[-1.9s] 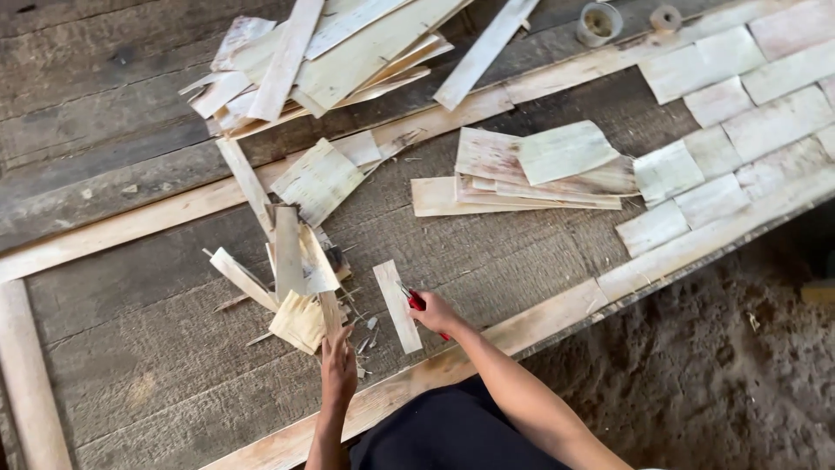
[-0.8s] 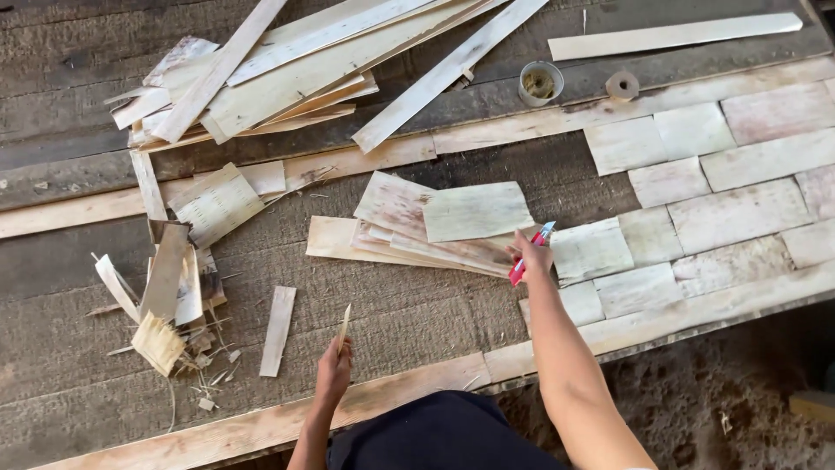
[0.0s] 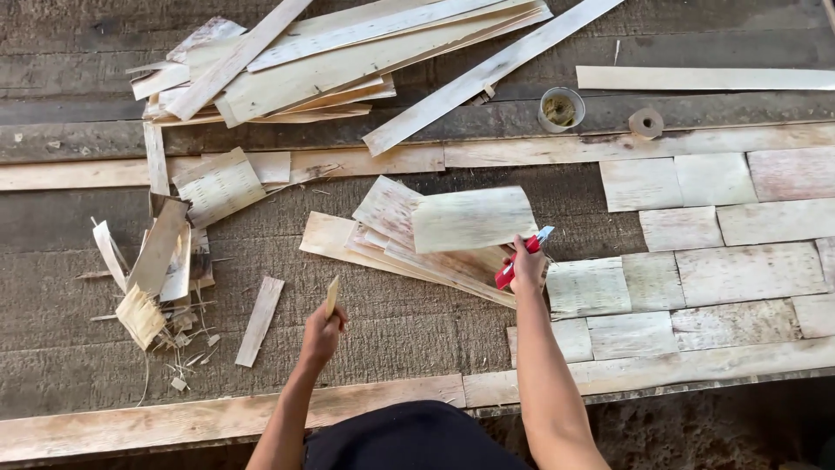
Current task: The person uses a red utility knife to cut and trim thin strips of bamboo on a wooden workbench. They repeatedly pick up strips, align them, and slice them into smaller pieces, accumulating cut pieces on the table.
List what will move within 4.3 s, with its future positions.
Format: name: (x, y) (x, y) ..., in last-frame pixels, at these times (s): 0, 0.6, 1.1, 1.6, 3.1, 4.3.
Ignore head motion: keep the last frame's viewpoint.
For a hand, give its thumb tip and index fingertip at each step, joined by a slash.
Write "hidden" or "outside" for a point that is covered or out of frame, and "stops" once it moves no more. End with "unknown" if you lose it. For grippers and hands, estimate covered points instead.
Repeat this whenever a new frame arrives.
red utility knife: (521, 258) (456, 276) (433, 298) (399, 330) (329, 287) (329, 304)
narrow straight bamboo strip: (331, 299) (337, 271) (305, 297) (297, 305) stops
wide pale bamboo sheet with a ragged end: (472, 219) (387, 304) (368, 320) (343, 325) (323, 327) (326, 327)
left hand: (336, 317)/(348, 322) (372, 295)/(364, 284) (349, 302)/(342, 295) (328, 317)/(314, 316) (313, 311)/(306, 287) (314, 310)/(304, 285)
right hand: (518, 237)/(520, 243) (434, 269)/(439, 272) (407, 286)/(412, 291) (375, 330)/(380, 320) (326, 309)/(331, 288) (326, 317)/(323, 293)

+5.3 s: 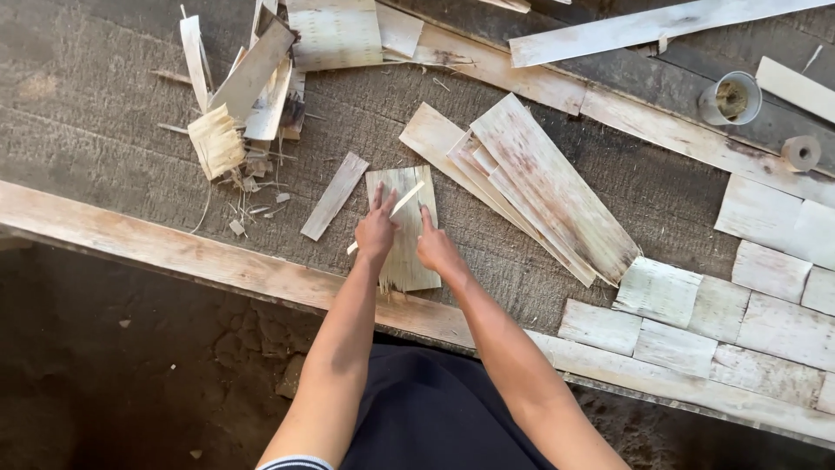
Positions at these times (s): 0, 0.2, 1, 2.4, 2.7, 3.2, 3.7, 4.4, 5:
red utility knife: (425, 225) (426, 227) (426, 252) (440, 306) (474, 287) (454, 266) (464, 268) (496, 244) (489, 247)
narrow straight bamboo strip: (388, 217) (389, 220) (387, 226) (396, 228) (387, 187) (335, 181) stops
wide pale bamboo sheet with a ragged end: (403, 230) (404, 229) (402, 226) (406, 224) (411, 222) (406, 226) (415, 211) (432, 206) (422, 189)
left hand: (400, 229)/(397, 191) (399, 230)/(398, 192) (401, 229)/(397, 189) (402, 225)/(398, 188) (384, 199)/(368, 192) (396, 242)/(378, 237) (407, 232)/(387, 223) (415, 243)/(411, 183) (414, 233)/(403, 197)
right hand: (417, 240)/(421, 209) (417, 241)/(420, 211) (426, 274)/(426, 237) (436, 329)/(434, 293) (470, 299)/(466, 302) (438, 284)/(446, 283) (442, 275)/(458, 279) (469, 239)/(465, 245) (448, 236)/(459, 242)

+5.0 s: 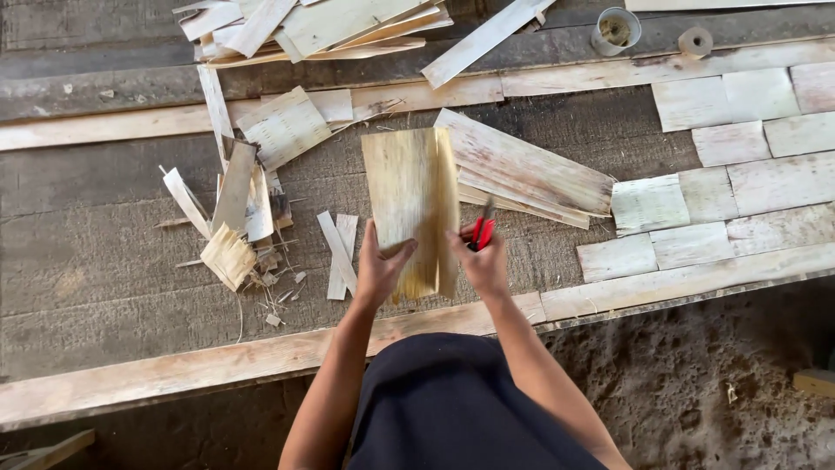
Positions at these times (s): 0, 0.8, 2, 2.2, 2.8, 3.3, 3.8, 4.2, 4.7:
red utility knife: (481, 231) (491, 220) (435, 247) (440, 232) (429, 201) (453, 196) (430, 223) (449, 217) (322, 106)
wide pale bamboo sheet with a ragged end: (407, 213) (405, 218) (376, 225) (383, 232) (370, 237) (371, 243) (374, 238) (288, 215) (284, 250)
thin speckled bamboo offcut: (446, 211) (452, 216) hidden hidden (416, 255) (443, 189) (451, 199) (448, 205) (309, 150)
left hand: (417, 247)/(395, 224) (404, 250)/(376, 220) (387, 236)/(368, 216) (383, 247)/(365, 228) (364, 251)/(347, 232) (377, 262)/(360, 228) (368, 261)/(352, 232) (302, 234)/(270, 221) (307, 263)/(280, 243)
right hand: (445, 238)/(457, 239) (458, 219)/(460, 214) (424, 254)/(441, 246) (429, 242)/(444, 236) (421, 207)/(437, 208) (428, 197)/(433, 214) (405, 233)/(403, 235) (426, 220)/(424, 229) (293, 114)/(288, 128)

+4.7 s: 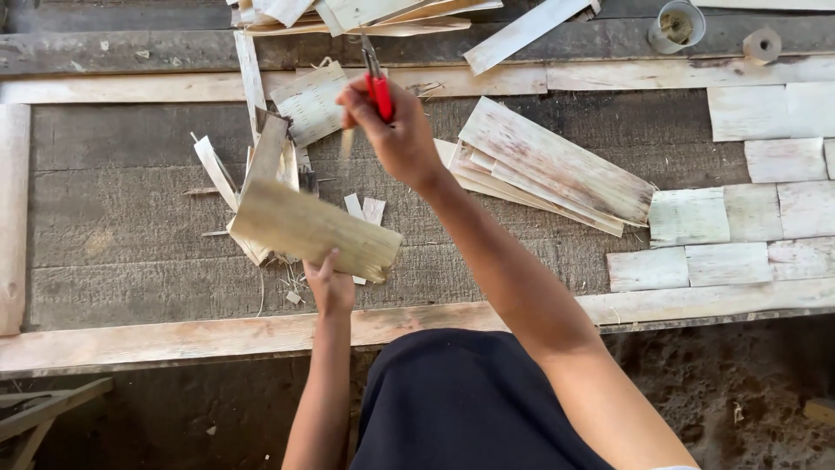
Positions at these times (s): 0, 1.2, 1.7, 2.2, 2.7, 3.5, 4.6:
red utility knife: (378, 91) (504, 220) (478, 233) (470, 228) (468, 229) (472, 229) (483, 270)
narrow straight bamboo strip: (357, 219) (357, 219) (357, 219) (357, 219) (357, 219) (357, 219) (379, 222)
wide pale bamboo sheet with a ragged end: (316, 231) (435, 233) stops
thin speckled bamboo offcut: (348, 131) (272, 146) stops
left hand: (338, 248)/(311, 224) (417, 249)/(419, 230) (437, 247)/(444, 226) (437, 248)/(442, 226) (436, 249)/(442, 226) (436, 248)/(441, 226) (373, 245)/(355, 241)
right hand: (348, 97)/(340, 111) (491, 226)/(492, 225) (475, 243)/(477, 249) (466, 240)/(471, 245) (466, 244)/(469, 249) (472, 245)/(473, 253) (479, 278)/(480, 289)

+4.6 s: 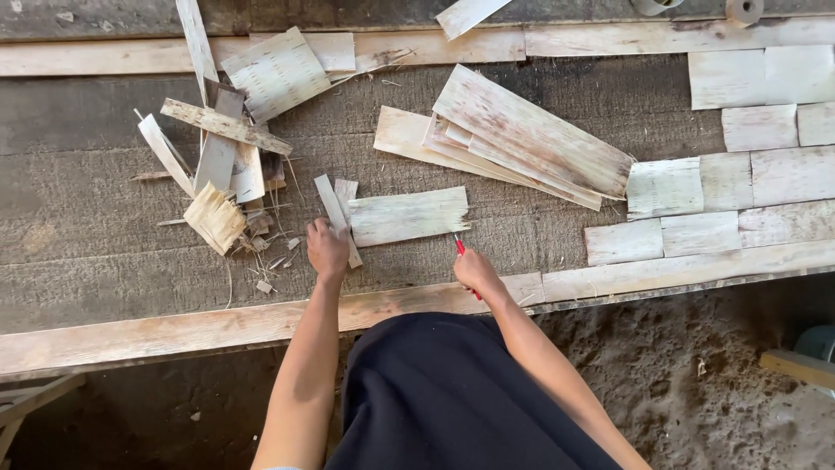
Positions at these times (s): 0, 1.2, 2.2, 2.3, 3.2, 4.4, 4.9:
narrow straight bamboo strip: (338, 222) (365, 205) (415, 209) (418, 206) (428, 203) (434, 209) (436, 207)
left hand: (347, 229)/(327, 225) (361, 200)/(382, 200) (410, 211)/(416, 206) (403, 211)/(418, 199) (421, 214)/(417, 211) (431, 236)/(431, 204) (437, 237)/(430, 199)

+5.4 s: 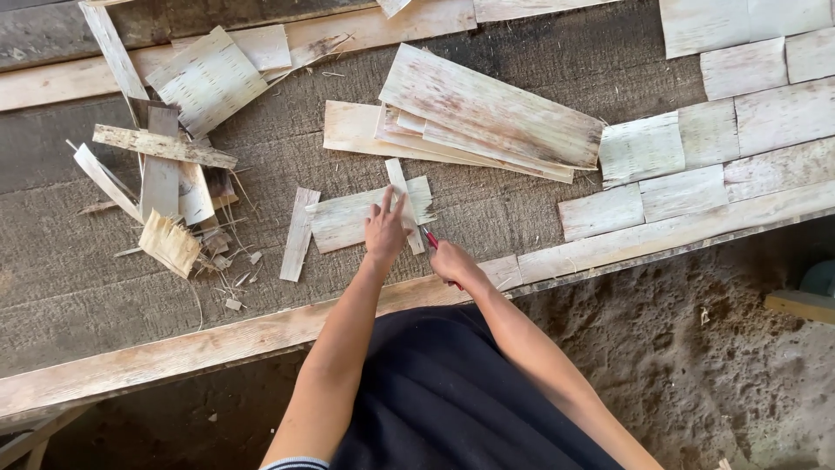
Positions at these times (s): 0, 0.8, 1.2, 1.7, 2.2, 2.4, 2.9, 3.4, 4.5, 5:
red utility knife: (433, 243) (433, 242) (433, 243) (434, 241) (433, 240) (434, 241) (432, 241) (428, 211) (418, 213) (430, 235)
right hand: (430, 254)/(436, 264) (430, 255)/(436, 264) (430, 254)/(436, 263) (431, 253)/(435, 263) (431, 252)/(435, 263) (431, 252)/(435, 264) (428, 254)/(434, 264) (424, 228)/(429, 234) (406, 232)/(416, 237) (423, 249)/(429, 256)

